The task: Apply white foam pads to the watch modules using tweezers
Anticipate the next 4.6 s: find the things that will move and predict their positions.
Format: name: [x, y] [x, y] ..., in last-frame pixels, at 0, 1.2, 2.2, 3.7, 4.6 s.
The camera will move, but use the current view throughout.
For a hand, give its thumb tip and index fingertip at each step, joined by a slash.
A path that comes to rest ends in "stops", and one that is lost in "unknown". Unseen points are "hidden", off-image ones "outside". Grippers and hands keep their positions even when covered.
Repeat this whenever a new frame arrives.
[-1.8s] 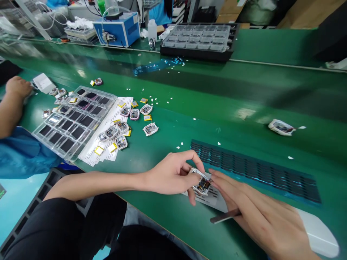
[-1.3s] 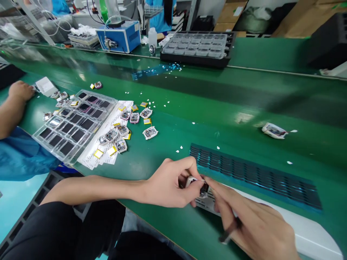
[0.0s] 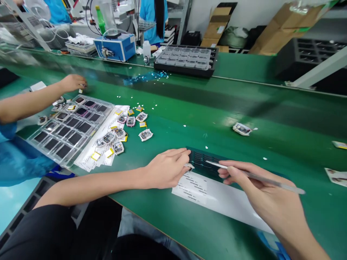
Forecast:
metal tweezers: [255, 177] [243, 186] [245, 177] [223, 160] [249, 187]
white watch module with battery: [188, 166] [196, 195] [196, 180] [191, 163] [171, 126]
left hand: [187, 167]/[190, 157] [193, 203]/[192, 196] [200, 193]/[213, 176] [188, 161]/[191, 162] [171, 127]/[174, 130]
right hand: [231, 165]/[220, 165] [229, 179]/[223, 197] [223, 167]/[210, 182] [212, 157]/[204, 158] [234, 173]/[229, 162]

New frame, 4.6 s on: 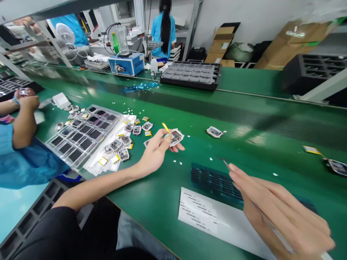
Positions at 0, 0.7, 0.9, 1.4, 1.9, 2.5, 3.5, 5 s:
metal tweezers: [255, 204] [212, 213] [209, 214] [208, 217] [211, 220] [215, 219] [219, 249] [232, 220]
white watch module with battery: [175, 137] [178, 165] [175, 164] [173, 164] [178, 165] [182, 165] [160, 122] [160, 122]
white watch module with battery: [215, 132] [215, 132] [215, 132] [215, 132] [215, 132] [215, 132] [215, 132] [207, 189]
left hand: [175, 138]/[178, 141] [200, 168]/[181, 167] [201, 170]/[180, 168] [201, 172]/[179, 170] [194, 172]/[191, 161] [198, 176]/[190, 162] [178, 153]/[177, 147] [212, 189]/[223, 185]
right hand: [239, 189]/[232, 175] [216, 227]/[199, 197] [215, 224]/[197, 199] [211, 225]/[192, 204] [207, 217]/[196, 196] [210, 215]/[201, 192] [211, 222]/[196, 210] [216, 194]/[217, 185]

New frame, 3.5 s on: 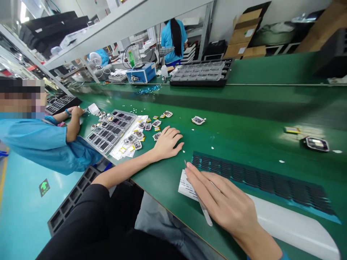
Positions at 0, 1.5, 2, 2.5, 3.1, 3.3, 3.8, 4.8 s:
metal tweezers: [199, 196] [218, 186] [211, 181] [219, 182] [219, 179] [215, 176] [209, 181] [223, 169]
white watch module with battery: [198, 121] [203, 166] [201, 166] [198, 169] [200, 168] [200, 166] [200, 167] [200, 171]
left hand: [182, 143]/[182, 139] [202, 163]/[214, 162] [202, 164]/[212, 162] [211, 169]/[205, 167] [203, 170]/[201, 161] [204, 169]/[201, 160] [205, 171]/[200, 164] [206, 172]/[196, 167]
right hand: [197, 182]/[185, 173] [209, 170]/[209, 162] [209, 168]/[200, 157] [218, 169]/[203, 157] [226, 176]/[209, 156] [224, 174]/[206, 152] [214, 180]/[201, 158] [202, 165]/[207, 171]

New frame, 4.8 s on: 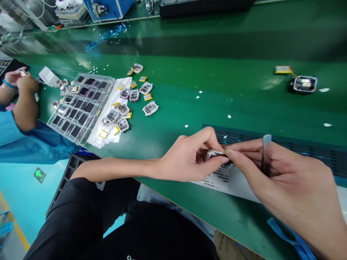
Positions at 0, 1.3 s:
white watch module with battery: [220, 159] [213, 165]
left hand: [231, 162]/[213, 153] [217, 167]/[212, 161]
right hand: [227, 152]/[227, 155] [253, 147]/[244, 162]

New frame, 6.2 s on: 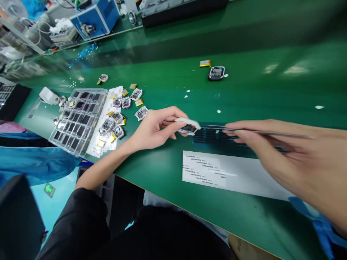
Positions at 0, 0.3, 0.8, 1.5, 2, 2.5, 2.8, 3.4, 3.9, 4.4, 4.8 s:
metal tweezers: hidden [246, 130] [248, 140] [256, 165] [227, 168] [226, 174] [227, 176] [219, 172] [223, 171] [220, 172] [216, 167]
white watch module with battery: [188, 127] [197, 142] [196, 145] [175, 110] [176, 121] [171, 124] [173, 126] [175, 125] [174, 122] [158, 75] [152, 76]
black watch module with battery: [217, 73] [217, 73] [217, 73] [217, 73] [217, 73] [217, 73] [217, 73] [217, 73] [217, 73] [217, 73] [173, 74]
left hand: [195, 123]/[195, 125] [196, 141]/[200, 142] [196, 142]/[199, 144] [180, 107]/[182, 116] [192, 120]/[173, 122] [195, 125]/[171, 127] [192, 126]/[171, 128] [192, 125]/[182, 117] [193, 126]/[182, 113] [160, 83]/[161, 72] [176, 84]/[178, 74]

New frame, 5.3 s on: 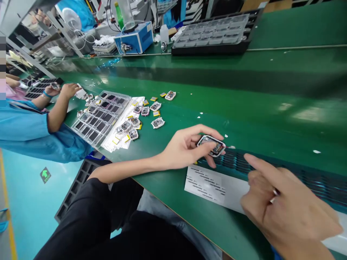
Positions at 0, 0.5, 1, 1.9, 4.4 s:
metal tweezers: [231, 186] [247, 196] [237, 191] hidden hidden
black watch module with battery: [211, 146] [207, 159] [203, 159] [209, 168] [216, 190]
left hand: [227, 145]/[222, 139] [215, 160]/[218, 154] [210, 161]/[220, 154] [215, 166]/[218, 166] [214, 189]/[218, 191]

